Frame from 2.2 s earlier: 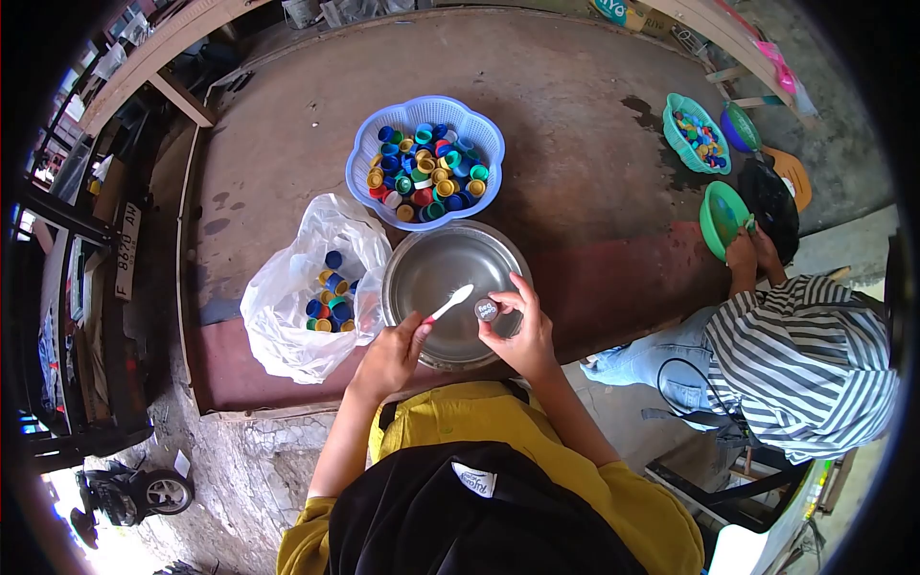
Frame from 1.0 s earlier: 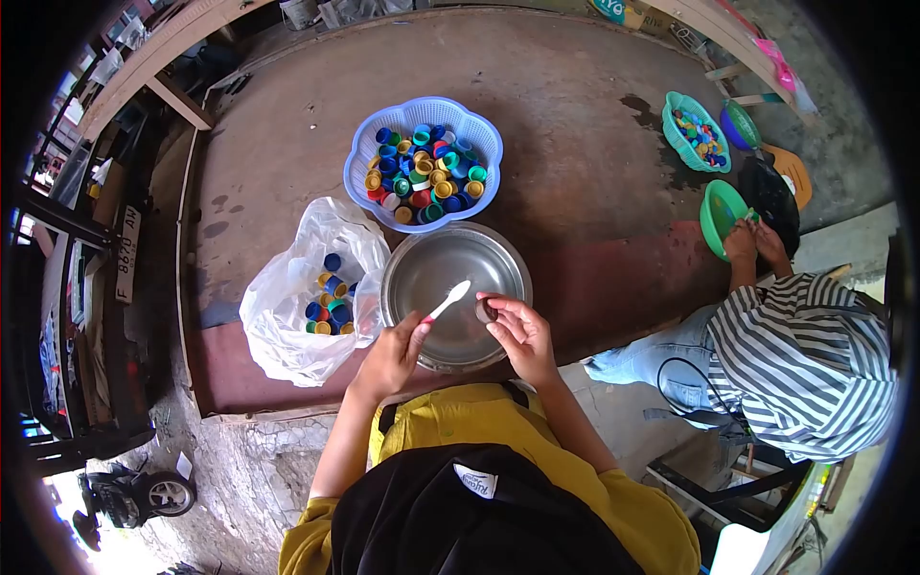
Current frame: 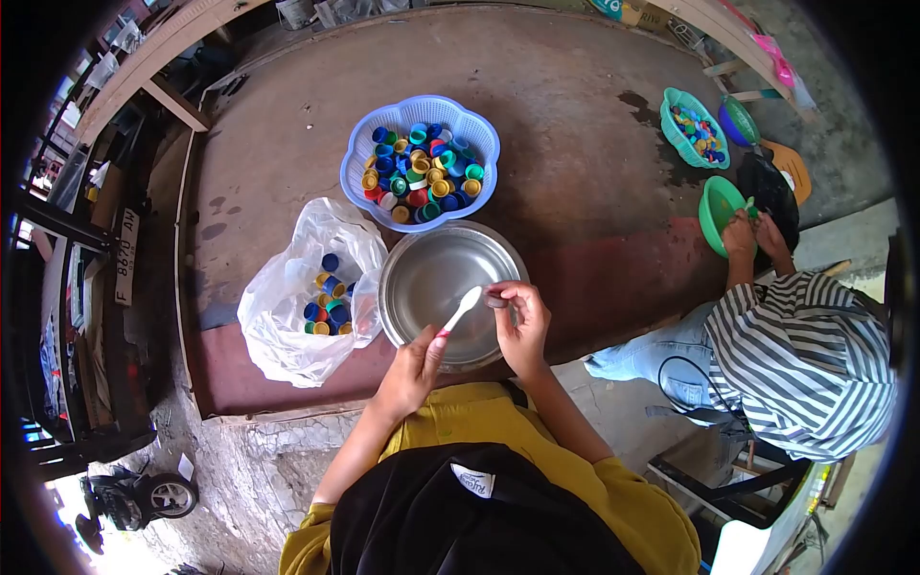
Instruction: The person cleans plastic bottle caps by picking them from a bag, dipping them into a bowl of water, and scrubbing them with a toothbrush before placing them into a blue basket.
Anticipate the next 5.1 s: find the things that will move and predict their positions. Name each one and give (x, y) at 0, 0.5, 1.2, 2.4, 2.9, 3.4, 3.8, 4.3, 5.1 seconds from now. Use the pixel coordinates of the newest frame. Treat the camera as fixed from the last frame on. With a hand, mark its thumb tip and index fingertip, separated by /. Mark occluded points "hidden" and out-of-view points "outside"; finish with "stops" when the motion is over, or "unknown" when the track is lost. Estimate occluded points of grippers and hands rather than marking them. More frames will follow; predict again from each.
white and pink toothbrush: (456, 316) (452, 313) (459, 315) (447, 306) (439, 305) (446, 308) (466, 313) (470, 326) (368, 331)
brown bottle cap: (494, 300) (495, 295) (490, 294) (484, 300) (498, 290) (497, 293) (507, 278) (499, 282) (474, 233)
left hand: (443, 339)/(442, 343) (441, 336)/(441, 338) (448, 335)/(447, 344) (435, 331)/(438, 343) (429, 331)/(434, 342) (434, 328)/(439, 340) (450, 330)/(447, 338) (452, 339)/(445, 337) (356, 352)/(359, 358)
right hand: (494, 299)/(502, 294) (490, 300)/(502, 289) (481, 301)/(488, 290) (484, 304)/(489, 292) (492, 291)/(503, 286) (492, 293)/(504, 278) (511, 274)/(514, 274) (500, 287)/(497, 287) (473, 226)/(475, 228)

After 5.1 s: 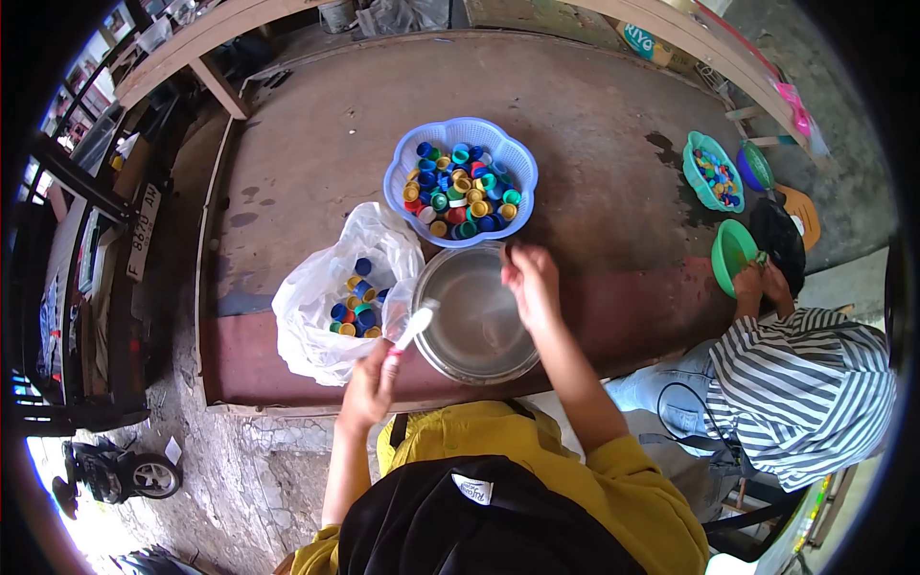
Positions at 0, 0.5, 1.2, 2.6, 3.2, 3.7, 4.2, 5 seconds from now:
white and pink toothbrush: (407, 335) (266, 350) (249, 346) (440, 324) (437, 308) (431, 305) (424, 303) (458, 314)
brown bottle cap: (507, 254) (477, 192) stops
teal green bottle cap: (362, 309) (362, 309) (355, 302) (487, 318) (495, 311) (500, 308) (502, 311) (517, 306)
left hand: (394, 354)/(395, 361) (270, 371)/(284, 381) (252, 366)/(265, 376) (432, 343)/(431, 356) (428, 327)/(426, 341) (423, 322)/(422, 339) (415, 324)/(417, 337) (449, 334)/(443, 344)
right hand: (514, 248)/(514, 250) (379, 302)/(378, 295) (353, 309)/(348, 299) (487, 327)/(483, 312) (496, 322)/(501, 305) (502, 317)/(503, 299) (507, 319)/(500, 301) (518, 316)/(526, 279)

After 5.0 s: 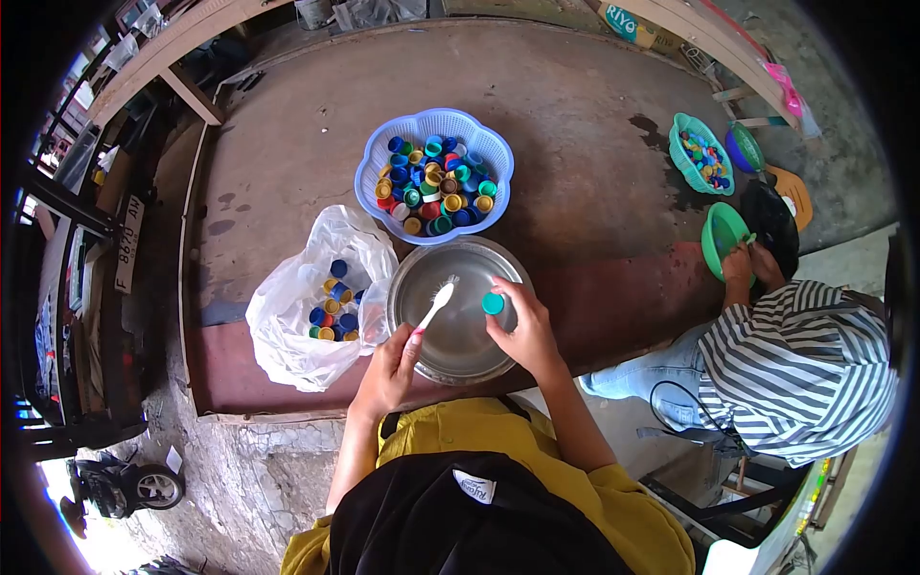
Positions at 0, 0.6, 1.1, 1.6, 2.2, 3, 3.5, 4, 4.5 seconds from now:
white and pink toothbrush: (430, 315) (456, 335) (462, 341) (444, 327) (446, 326) (452, 329) (448, 330) (470, 346) (470, 340)
teal green bottle cap: (493, 303) (484, 322) (486, 324) (494, 323) (494, 317) (491, 319) (492, 323) (493, 316) (485, 316)
left hand: (420, 336)/(416, 347) (443, 350)/(440, 349) (447, 353)/(443, 348) (430, 341)/(427, 343) (434, 342)/(432, 345) (440, 345)/(437, 344) (440, 345)/(437, 345) (456, 359)/(449, 362) (450, 352)/(445, 356)
right hand: (493, 314)/(499, 276) (481, 336)/(512, 277) (486, 337)/(517, 281) (487, 335)/(505, 294) (491, 329)/(529, 279) (485, 330)/(528, 280) (486, 334)/(523, 286) (496, 332)/(517, 283) (489, 334)/(489, 323)

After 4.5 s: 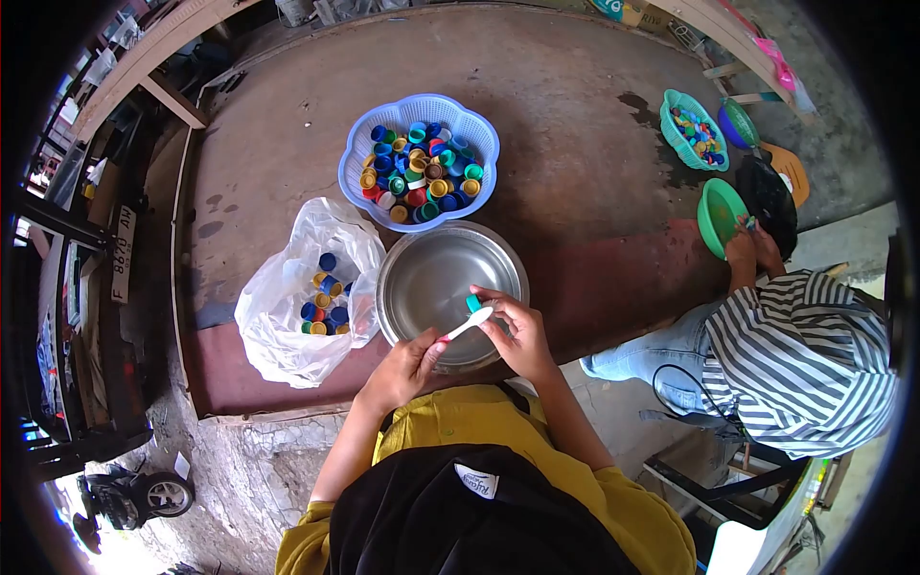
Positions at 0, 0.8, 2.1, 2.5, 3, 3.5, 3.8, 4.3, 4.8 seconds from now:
white and pink toothbrush: (460, 329) (438, 309) (451, 320) (445, 313) (444, 317) (448, 316) (460, 315) stops
left hand: (440, 342)/(435, 347) (428, 327)/(425, 330) (440, 340)/(442, 348) (437, 336)/(437, 345) (434, 337)/(434, 340) (438, 337)/(442, 348) (448, 336)/(446, 352) (439, 341)/(441, 346) (443, 341)/(445, 358)
right hand: (480, 322)/(479, 310) (476, 325)/(480, 316) (476, 311)/(485, 289) (476, 314)/(492, 297) (471, 319)/(493, 290) (479, 312)/(497, 279) (481, 307)/(489, 277) (481, 307)/(494, 282) (474, 311)/(481, 296)

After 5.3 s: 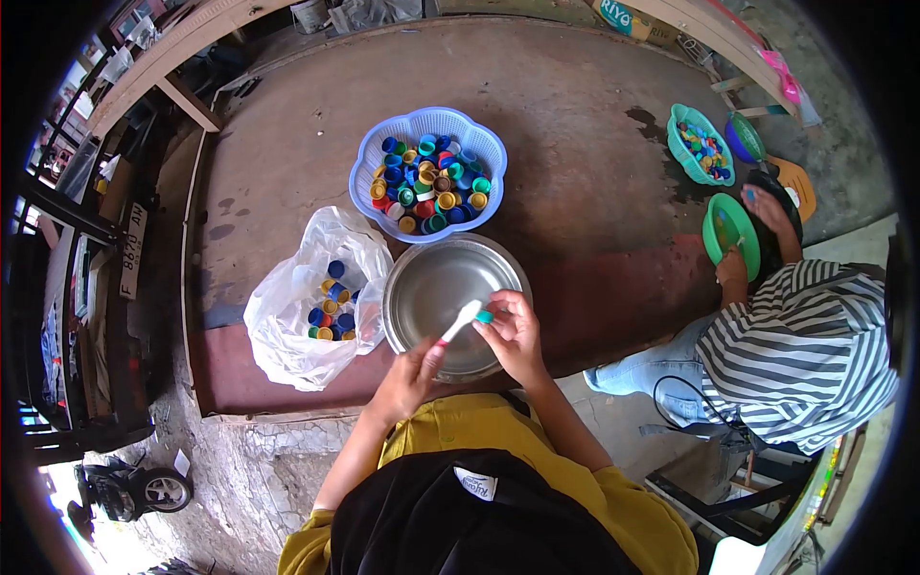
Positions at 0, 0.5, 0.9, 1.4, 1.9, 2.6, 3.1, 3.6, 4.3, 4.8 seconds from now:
left hand: (440, 347)/(442, 354) (443, 350)/(443, 355) (436, 338)/(436, 342) (451, 344)/(442, 347) (438, 342)/(431, 341) (435, 332)/(429, 335) (443, 339)/(437, 337) (438, 337)/(430, 338) (430, 333)/(424, 333) (432, 334)/(426, 331)
right hand: (477, 325)/(489, 299) (476, 324)/(489, 289) (500, 307)/(496, 288) (500, 301)/(484, 288) (502, 301)/(483, 314) (506, 302)/(485, 315) (503, 302)/(489, 313) (501, 305)/(482, 298) (498, 309)/(481, 321) (500, 306)/(490, 321)

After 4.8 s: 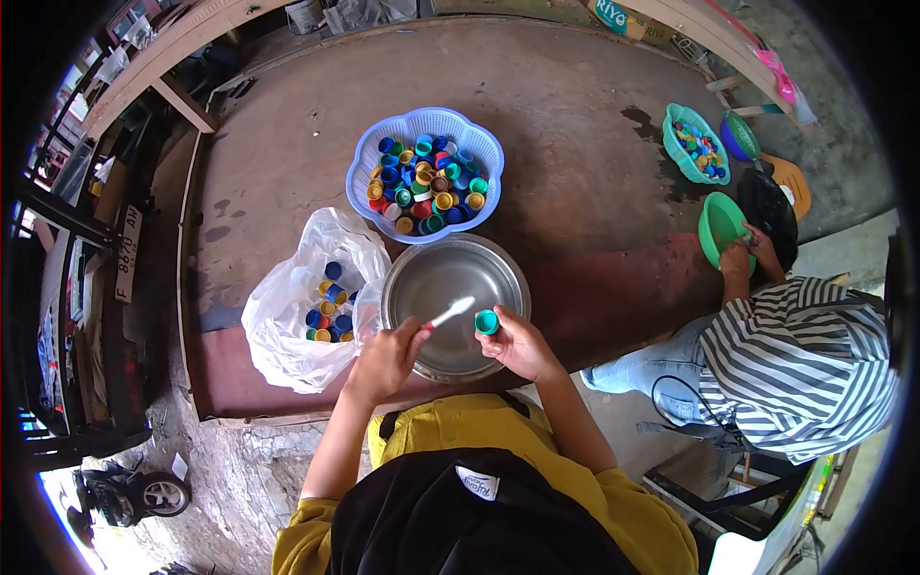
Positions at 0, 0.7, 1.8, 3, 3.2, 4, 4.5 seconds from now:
white and pink toothbrush: (443, 318) (464, 323) (439, 316) (450, 332) stops
teal green bottle cap: (487, 322) (486, 313) (487, 318) (484, 303) (475, 306) (470, 292) (464, 290)
left hand: (431, 336)/(424, 333) (448, 340)/(442, 342) (428, 337)/(423, 338) (425, 337)/(416, 369) (422, 331)/(416, 362) unknown
right hand: (499, 307)/(489, 322) (502, 304)/(489, 298) (501, 307)/(474, 318) (487, 317)/(490, 303) (487, 315)/(485, 298) (475, 304)/(470, 281) (462, 300)/(470, 278)

